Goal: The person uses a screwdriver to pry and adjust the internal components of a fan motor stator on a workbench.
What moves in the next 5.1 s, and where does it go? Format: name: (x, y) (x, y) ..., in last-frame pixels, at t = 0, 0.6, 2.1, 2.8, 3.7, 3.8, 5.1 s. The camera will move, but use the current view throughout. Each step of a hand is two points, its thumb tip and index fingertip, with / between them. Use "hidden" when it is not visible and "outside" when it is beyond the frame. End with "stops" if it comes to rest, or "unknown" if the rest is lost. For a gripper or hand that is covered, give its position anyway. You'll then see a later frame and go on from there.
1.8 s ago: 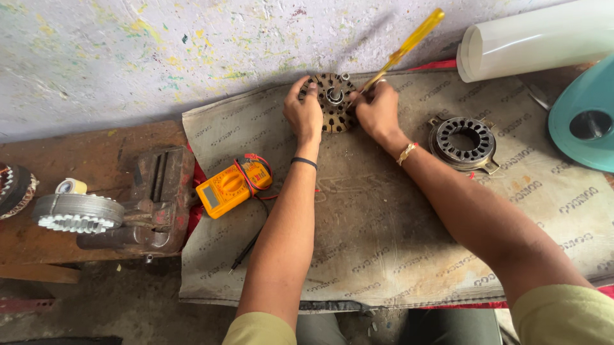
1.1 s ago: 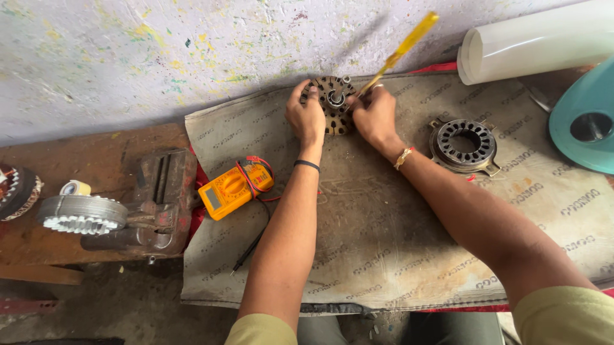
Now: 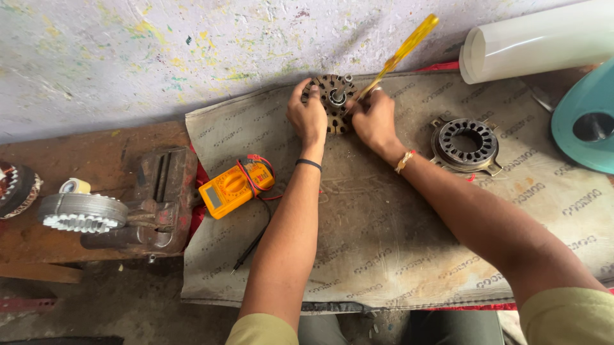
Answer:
yellow-handled screwdriver: (391, 63) (394, 61) (392, 64) (394, 106) stops
right hand: (350, 103)/(358, 101) (353, 95)/(361, 98) (349, 100)/(358, 97) (346, 115)/(352, 114) (346, 109)/(358, 112) stops

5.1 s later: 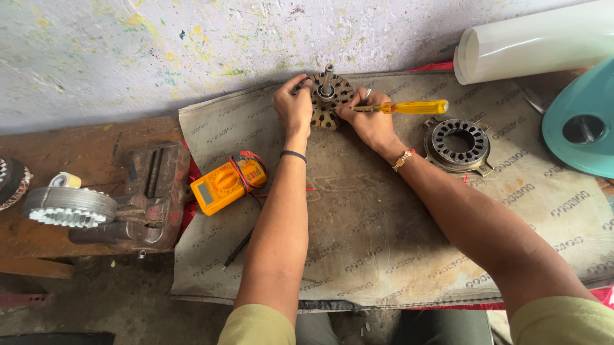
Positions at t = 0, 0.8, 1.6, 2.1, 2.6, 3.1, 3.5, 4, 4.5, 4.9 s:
yellow-handled screwdriver: (390, 107) (386, 108) (388, 107) (390, 107) (388, 107) (386, 107) (389, 106) (387, 110) (358, 134) (360, 140)
right hand: (340, 107)/(349, 113) (336, 109)/(346, 113) (338, 108)/(348, 113) (340, 109)/(352, 114) (339, 110)/(349, 114) (336, 110)/(345, 113) (338, 111)/(348, 114) (362, 85)/(358, 90) (339, 119)/(342, 117) (337, 132)/(348, 125)

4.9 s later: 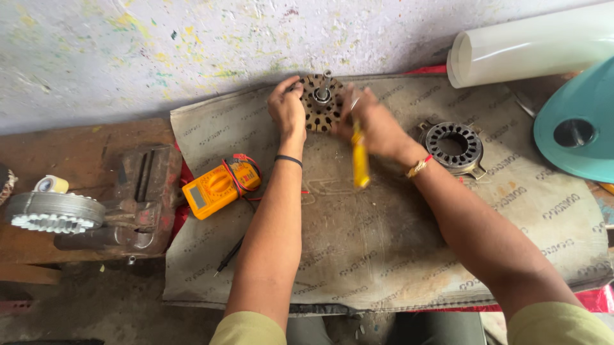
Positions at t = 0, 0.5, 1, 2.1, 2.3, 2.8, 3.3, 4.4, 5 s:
yellow-handled screwdriver: (358, 140) (352, 164) (373, 134) (391, 129) (372, 132) (361, 135) (359, 151) (343, 167) (372, 103)
left hand: (299, 86)/(298, 77) (297, 86)/(297, 79) (291, 92)/(290, 97) (304, 85)/(307, 80) (302, 79)/(297, 87) (293, 82)/(292, 89) (279, 84)/(284, 85) (294, 84)/(295, 96) (301, 83)/(293, 90)
right hand: (335, 132)/(346, 125) (328, 164)/(337, 152) (330, 131)/(351, 134) (343, 151)/(346, 149) (340, 123)/(351, 122) (337, 131)/(342, 123) (324, 137)/(330, 134) (328, 162)/(332, 149) (360, 84)/(353, 93)

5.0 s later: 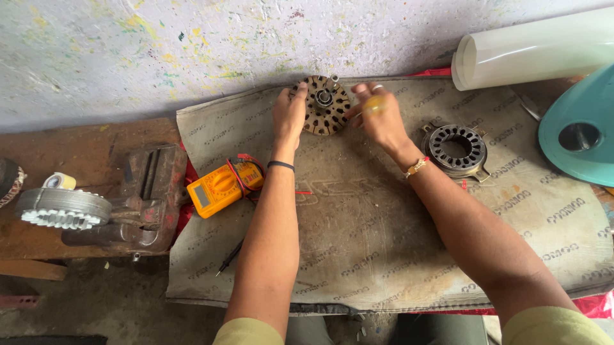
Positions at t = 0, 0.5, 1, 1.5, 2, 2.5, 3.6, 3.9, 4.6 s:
yellow-handled screwdriver: (372, 104) (396, 104) (378, 119) (385, 114) (381, 116) (385, 112) (382, 115) (380, 117) (379, 119)
left hand: (302, 84)/(294, 90) (311, 96)/(307, 94) (309, 85)/(299, 94) (307, 90)/(301, 97) stops
right hand: (360, 85)/(353, 94) (362, 96)/(354, 94) (339, 118)/(340, 116) (337, 115)/(345, 118) (335, 113)/(341, 116) (335, 114)/(344, 116) (336, 110)/(344, 112) (333, 115)/(341, 118) (333, 117)/(340, 119)

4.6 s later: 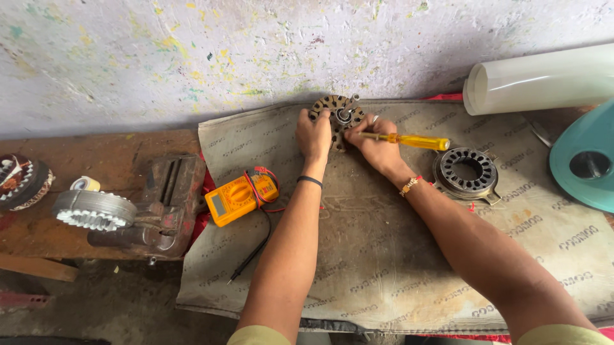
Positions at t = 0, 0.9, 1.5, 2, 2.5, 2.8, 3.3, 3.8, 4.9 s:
left hand: (325, 109)/(317, 115) (327, 110)/(318, 114) (327, 109)/(319, 115) (326, 110)/(320, 115) (326, 109)/(319, 114) (327, 109)/(319, 114) (327, 108)/(319, 114) (326, 109)/(319, 114) (341, 125)/(321, 112)

